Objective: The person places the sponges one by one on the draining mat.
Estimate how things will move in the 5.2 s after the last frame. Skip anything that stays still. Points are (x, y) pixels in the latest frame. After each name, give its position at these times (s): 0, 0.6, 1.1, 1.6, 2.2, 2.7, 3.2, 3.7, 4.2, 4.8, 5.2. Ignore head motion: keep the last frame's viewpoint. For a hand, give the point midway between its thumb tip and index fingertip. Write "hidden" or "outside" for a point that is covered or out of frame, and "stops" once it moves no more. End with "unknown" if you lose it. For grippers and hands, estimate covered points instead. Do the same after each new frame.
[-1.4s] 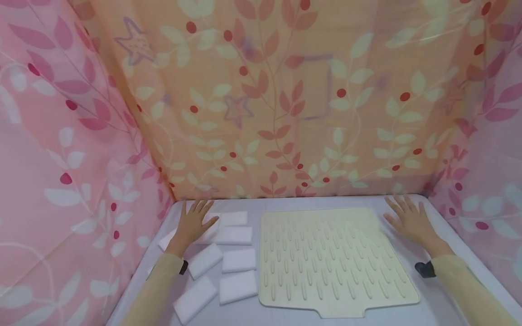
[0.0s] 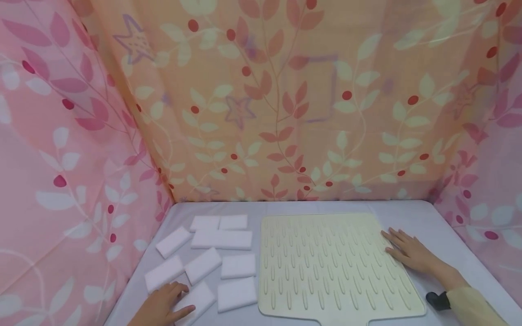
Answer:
white rectangular sponge: (196, 303) (195, 304) (194, 299) (208, 280) (231, 251) (249, 234) (262, 228) (270, 222) (278, 220) stops
left hand: (188, 304) (190, 313) (188, 306) (202, 285) (226, 256) (244, 239) (257, 231) (265, 224) (273, 222) (274, 224) (269, 222)

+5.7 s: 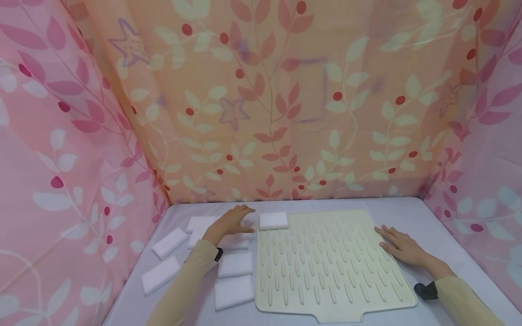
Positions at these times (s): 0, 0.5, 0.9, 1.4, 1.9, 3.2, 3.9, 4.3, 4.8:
white rectangular sponge: (234, 292) (234, 292) (234, 292) (234, 292) (234, 292) (234, 289) (250, 271) (261, 258) (270, 247)
left hand: (253, 222) (246, 234) (240, 248) (230, 266) (224, 289) (223, 293) (240, 274) (252, 260) (260, 249)

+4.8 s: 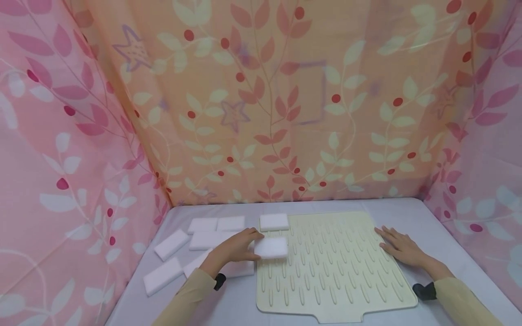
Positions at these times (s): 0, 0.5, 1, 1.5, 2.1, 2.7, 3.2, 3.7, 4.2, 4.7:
left hand: (261, 250) (265, 244) (267, 241) (265, 240) (248, 239) (218, 245) (192, 260) (174, 272) (162, 279) (156, 283)

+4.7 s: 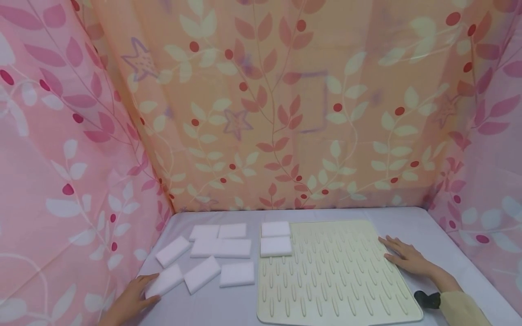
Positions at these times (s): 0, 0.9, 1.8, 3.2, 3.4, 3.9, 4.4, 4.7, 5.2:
white rectangular sponge: (165, 282) (166, 269) (195, 258) (253, 260) (260, 262) (272, 266) (277, 267) stops
left hand: (157, 290) (158, 275) (188, 261) (249, 264) (255, 265) (266, 269) (272, 271) stops

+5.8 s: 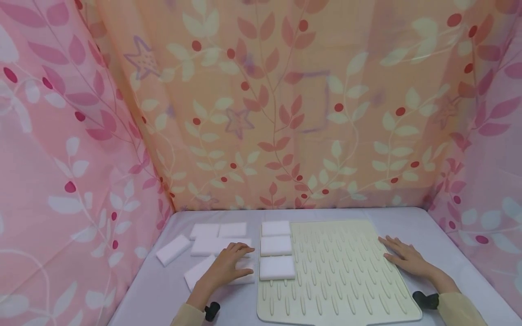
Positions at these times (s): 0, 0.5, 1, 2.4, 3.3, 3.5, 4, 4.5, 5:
white rectangular sponge: (173, 250) (173, 250) (173, 250) (175, 248) (170, 248) (173, 247) (186, 247) (204, 252) (225, 257)
left hand: (252, 262) (225, 252) (198, 252) (164, 259) (159, 258) (162, 258) (175, 256) (192, 261) (214, 266)

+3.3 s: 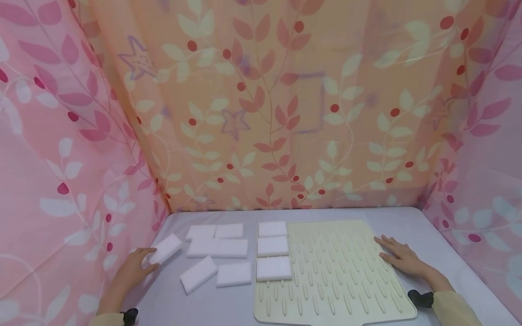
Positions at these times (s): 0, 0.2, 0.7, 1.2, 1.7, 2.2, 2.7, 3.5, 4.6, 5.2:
white rectangular sponge: (166, 250) (169, 249) (182, 249) (200, 253) (222, 258) (245, 267) (264, 279) (276, 296) stops
left hand: (154, 260) (157, 260) (171, 257) (188, 262) (210, 267) (233, 276) (251, 288) (264, 304) (252, 300) (215, 289)

